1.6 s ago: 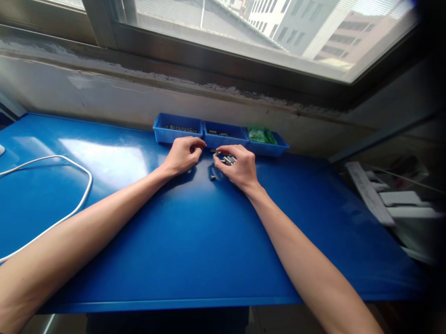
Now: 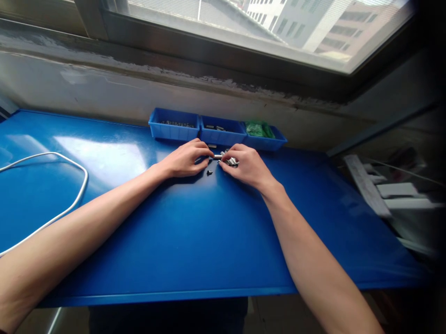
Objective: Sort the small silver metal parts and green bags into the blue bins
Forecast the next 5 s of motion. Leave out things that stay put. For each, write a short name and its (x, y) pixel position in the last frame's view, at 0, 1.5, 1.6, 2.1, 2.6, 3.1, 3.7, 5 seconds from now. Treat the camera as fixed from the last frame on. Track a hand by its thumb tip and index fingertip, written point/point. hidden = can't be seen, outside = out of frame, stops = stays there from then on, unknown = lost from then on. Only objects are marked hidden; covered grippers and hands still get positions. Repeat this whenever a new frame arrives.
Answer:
silver metal spacer: hidden (217, 157) (217, 157) (214, 151) (212, 145) hidden hidden hidden
left hand: (209, 161)/(216, 159) (195, 144)/(203, 146) (195, 144)/(203, 146) (195, 145)/(202, 146) (196, 145)/(202, 147) (196, 146)/(202, 147) (197, 149)/(204, 149) (199, 150)/(205, 150)
right hand: (222, 162)/(221, 163) (210, 122)/(210, 126) (217, 134)/(215, 134) (211, 154)/(207, 146) (215, 146)/(209, 145) (230, 127)/(233, 121) (217, 158)/(213, 155) (226, 136)/(228, 123)

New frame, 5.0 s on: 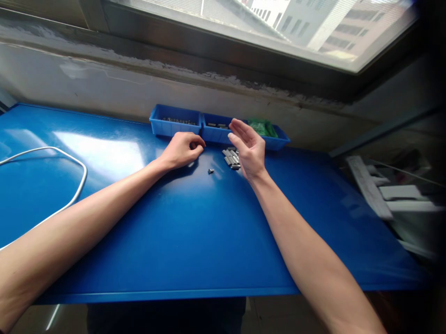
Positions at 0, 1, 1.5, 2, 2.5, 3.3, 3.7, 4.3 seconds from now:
left hand: (200, 148)/(207, 148) (215, 169)/(217, 169) (222, 182)/(224, 177) (213, 153)/(215, 150) (193, 115)/(194, 104) (200, 155)/(202, 154) (198, 156)/(204, 157) (203, 155)/(207, 157)
right hand: (228, 134)/(230, 120) (223, 146)/(217, 146) (227, 144)/(222, 142) stops

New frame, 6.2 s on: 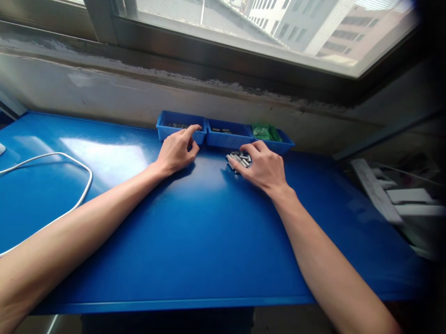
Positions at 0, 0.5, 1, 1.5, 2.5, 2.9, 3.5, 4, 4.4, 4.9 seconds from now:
silver metal spacer: hidden hidden hidden hidden (229, 156) (243, 130) hidden hidden hidden hidden
silver metal spacer: hidden hidden hidden hidden hidden hidden (215, 150) (218, 155) (223, 157) hidden
bunch of silver metal spacers: (240, 160) (233, 160) (230, 158) (229, 159) (233, 156) stops
left hand: (194, 142)/(201, 128) (209, 159)/(216, 157) (216, 160)/(220, 155) (216, 160)/(220, 155) (216, 159)/(223, 154) (220, 164)/(223, 161) (221, 152)/(214, 143) (219, 155)/(215, 144) (221, 149)/(219, 142) (213, 150)/(219, 135)
right hand: (231, 158)/(239, 150) (225, 165)/(228, 155) (223, 162)/(230, 157) (233, 158)/(230, 158) (227, 157)/(228, 156) (241, 131)/(241, 127) (239, 154)/(233, 148) (219, 160)/(218, 153) (224, 155)/(225, 154) (232, 143)/(229, 137)

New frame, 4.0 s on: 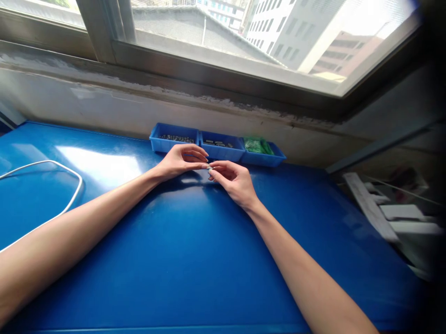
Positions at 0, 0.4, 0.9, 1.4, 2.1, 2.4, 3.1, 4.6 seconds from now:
left hand: (209, 168)/(206, 157) (211, 161)/(211, 154) (204, 162)/(211, 147) (204, 163)/(211, 152) (202, 163)/(211, 145) (208, 170)/(217, 158) (210, 176)/(216, 172) (210, 175)/(215, 172)
right hand: (208, 172)/(209, 165) (214, 168)/(215, 166) (224, 156)/(221, 148) (224, 157)/(220, 155) (228, 153)/(225, 148) (232, 162)/(240, 165) (225, 172)/(224, 162) (226, 162)/(226, 161)

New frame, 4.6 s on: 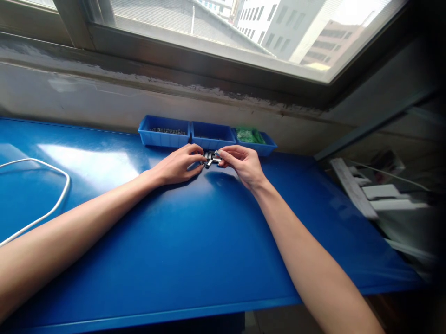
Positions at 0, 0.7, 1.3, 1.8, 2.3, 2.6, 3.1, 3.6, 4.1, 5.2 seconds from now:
silver metal spacer: hidden (201, 154) (205, 157) (219, 140) hidden hidden hidden hidden hidden hidden
silver metal spacer: hidden hidden hidden hidden hidden (202, 162) (200, 151) (207, 158) hidden hidden
left hand: (204, 167)/(208, 163) (205, 158)/(201, 147) (207, 154)/(201, 146) (207, 153)/(207, 152) (207, 167)/(210, 165) (204, 163)/(207, 163) (205, 148)/(200, 141) (209, 157)/(204, 146) (207, 164)/(211, 163) (208, 150)/(200, 149)
right hand: (218, 152)/(219, 151) (215, 153)/(214, 146) (204, 159)/(205, 155) (221, 138)/(222, 139) (224, 145)/(223, 145) (223, 147)/(220, 146) (215, 151)/(212, 147) (207, 160)/(207, 155) (218, 148)/(219, 137) (208, 158)/(205, 150)

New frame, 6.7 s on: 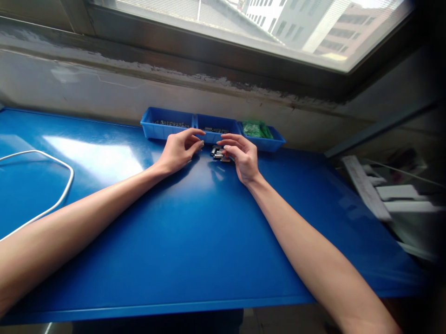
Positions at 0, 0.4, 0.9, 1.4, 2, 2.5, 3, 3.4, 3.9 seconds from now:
silver metal spacer: hidden hidden hidden hidden (211, 150) (207, 141) (210, 147) (212, 149) hidden
left hand: (206, 143)/(206, 136) (213, 152)/(206, 135) (215, 150)/(208, 142) (216, 169)/(221, 165) (213, 153)/(212, 147) (211, 146)/(204, 139) (214, 153)/(207, 143) (214, 149)/(207, 142) (212, 162)/(215, 163)
right hand: (224, 146)/(222, 137) (215, 155)/(209, 145) (219, 151)/(216, 143) (230, 144)/(228, 132) (227, 146)/(224, 136) (216, 153)/(211, 142) (214, 155)/(209, 143) (219, 153)/(213, 145) (230, 144)/(225, 132)

